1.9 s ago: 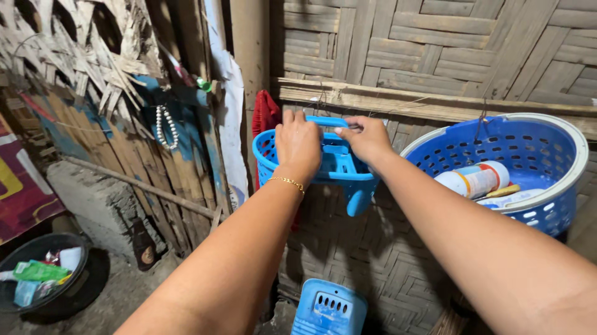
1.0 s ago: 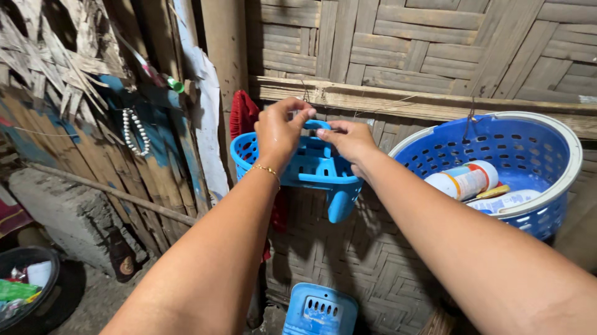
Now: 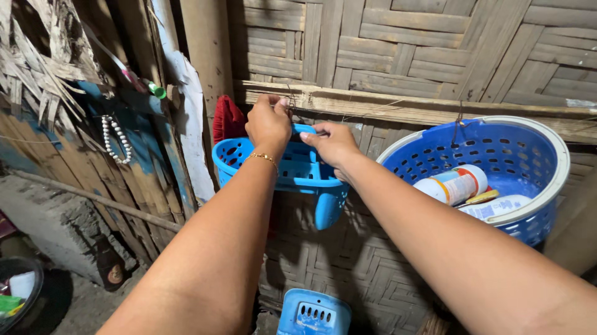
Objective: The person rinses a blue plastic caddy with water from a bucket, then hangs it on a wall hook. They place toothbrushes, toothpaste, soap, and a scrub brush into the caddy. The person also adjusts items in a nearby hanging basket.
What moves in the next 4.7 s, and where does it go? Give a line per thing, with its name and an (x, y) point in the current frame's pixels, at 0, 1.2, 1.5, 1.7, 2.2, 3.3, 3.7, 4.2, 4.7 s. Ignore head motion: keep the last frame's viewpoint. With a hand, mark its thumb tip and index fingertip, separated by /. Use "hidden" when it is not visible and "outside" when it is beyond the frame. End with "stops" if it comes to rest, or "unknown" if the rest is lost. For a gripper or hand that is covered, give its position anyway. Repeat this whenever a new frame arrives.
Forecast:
light blue plastic caddy: (293, 169) (296, 171) (299, 171) (300, 172) (299, 171) (302, 168) (308, 167) (311, 164) (297, 165)
left hand: (284, 99)/(279, 103) (281, 116)/(279, 100) (281, 110)/(282, 106) (287, 107)/(285, 117) (285, 111)/(282, 121) (239, 164)/(226, 148) (250, 162)/(247, 147) (257, 166)/(252, 154) (253, 171)/(234, 157)
right hand: (301, 137)/(305, 133) (297, 139)/(301, 125) (297, 140)/(301, 126) (296, 141)/(300, 126) (293, 143)/(300, 132) (304, 145)/(309, 125) (312, 153)/(319, 126) (314, 159)/(321, 143) (318, 166)/(326, 146)

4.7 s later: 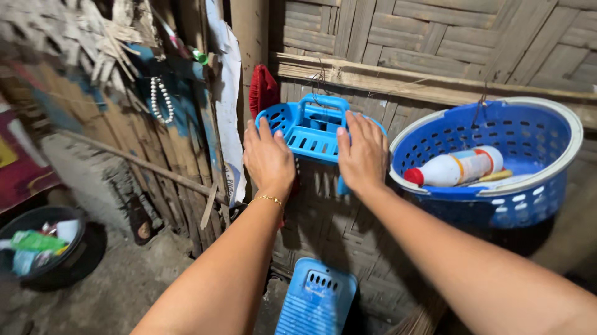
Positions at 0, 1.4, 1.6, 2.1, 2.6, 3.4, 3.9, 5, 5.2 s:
light blue plastic caddy: (315, 136) (313, 124) (315, 128) (303, 132) (323, 137) (302, 132) (302, 132) hidden hidden
left hand: (279, 133)/(261, 118) (301, 156)/(291, 139) (294, 150)/(291, 143) (282, 134)/(281, 132) (305, 108)/(299, 105) (269, 140)/(254, 122) (258, 228)/(217, 206) unknown
right hand: (342, 130)/(350, 112) (312, 147)/(316, 155) (308, 147)/(314, 155) (323, 130)/(332, 117) (343, 130)/(354, 102) (313, 138)/(325, 104) (301, 223)/(302, 163) unknown

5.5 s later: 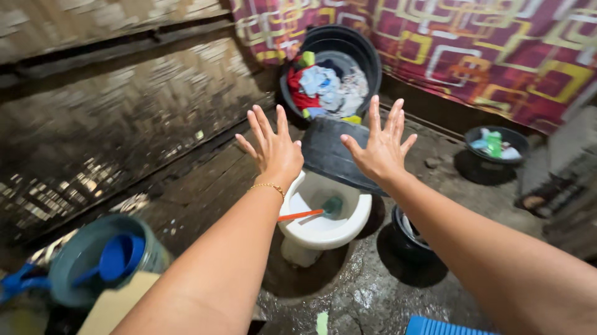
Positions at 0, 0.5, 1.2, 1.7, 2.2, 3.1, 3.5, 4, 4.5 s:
bunch of colorful toothbrushes: hidden hidden outside outside outside (181, 322) (175, 324) (179, 304) (247, 254)
left hand: (299, 145)/(278, 105) (258, 195)/(225, 149) (156, 295)/(106, 260) (145, 329)/(116, 295) outside/(164, 323) outside/(172, 306) outside/(163, 304) (187, 319)/(159, 293) (258, 249)/(226, 218)
right hand: (343, 141)/(377, 98) (304, 171)/(327, 122) (217, 244)/(228, 189) (187, 288)/(193, 236) (191, 318)/(189, 270) (201, 307)/(197, 268) (205, 309)/(201, 268) (207, 305)/(213, 279) (252, 238)/(248, 238)

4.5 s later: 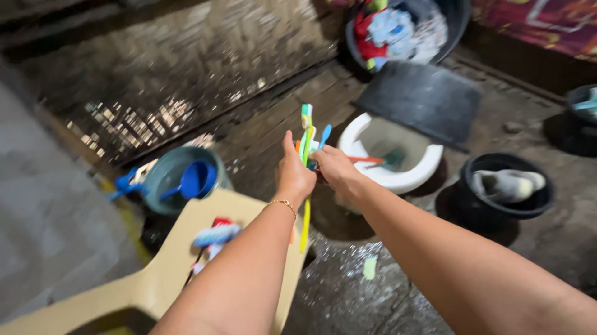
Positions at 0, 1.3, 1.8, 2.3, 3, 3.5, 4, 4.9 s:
bunch of colorful toothbrushes: (307, 163) outside outside outside outside outside hidden hidden
left hand: (315, 168)/(286, 131) outside outside outside outside outside outside unknown
right hand: (311, 154)/(305, 155) outside outside outside outside outside outside unknown

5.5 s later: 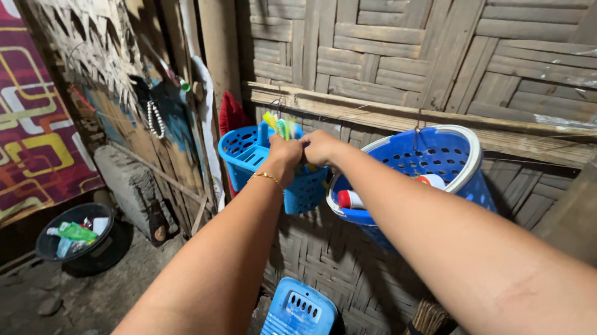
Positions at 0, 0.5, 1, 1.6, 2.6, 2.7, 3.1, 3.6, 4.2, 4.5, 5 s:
light blue plastic caddy: (269, 160) (269, 160) (273, 164) (278, 204) (278, 204) (278, 204) hidden hidden hidden hidden hidden
bunch of colorful toothbrushes: (285, 135) (292, 140) (270, 163) (270, 163) (270, 163) hidden hidden hidden hidden hidden hidden
left hand: (298, 143)/(286, 139) (303, 160)/(295, 154) (289, 171)/(273, 162) (234, 178)/(200, 149) outside outside unknown
right hand: (301, 159)/(296, 149) (302, 162)/(301, 152) (292, 140)/(294, 118) (243, 140)/(254, 111) outside outside unknown

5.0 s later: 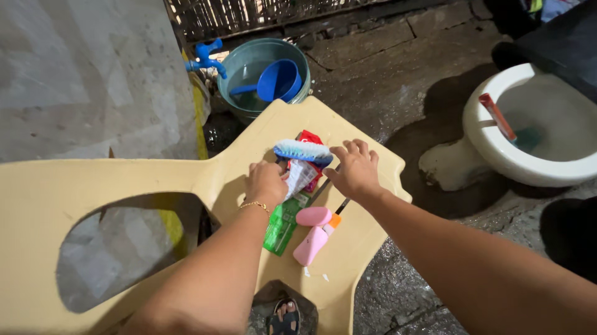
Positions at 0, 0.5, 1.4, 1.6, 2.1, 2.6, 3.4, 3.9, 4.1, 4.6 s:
blue and white scrub brush: (302, 152) (289, 149) (246, 160) (246, 160) (246, 160) (246, 160) (246, 160) hidden hidden hidden
red Colgate toothpaste sachet: (312, 167) (312, 167) (310, 150) (304, 161) (294, 174) (298, 167) (383, 148) outside outside outside
crumpled white and red sachet: (298, 177) (295, 177) (279, 172) (283, 184) (281, 196) (280, 195) (353, 163) outside outside outside
green sachet: (283, 225) (283, 225) (283, 225) (283, 225) (274, 227) (271, 228) (341, 169) (496, 181) (586, 208) outside
left hand: (286, 180)/(282, 175) (281, 180)/(285, 171) (270, 176)/(270, 166) (268, 186)/(274, 175) (267, 193)/(268, 178) (265, 192)/(270, 188) (348, 156)/(336, 146) (596, 156)/(580, 141) outside outside
right hand: (327, 174)/(333, 148) (312, 168)/(315, 150) (326, 131)/(329, 129) (317, 139)/(317, 134) (299, 164)/(299, 162) (307, 150)/(305, 149) (399, 131)/(395, 129) outside outside outside

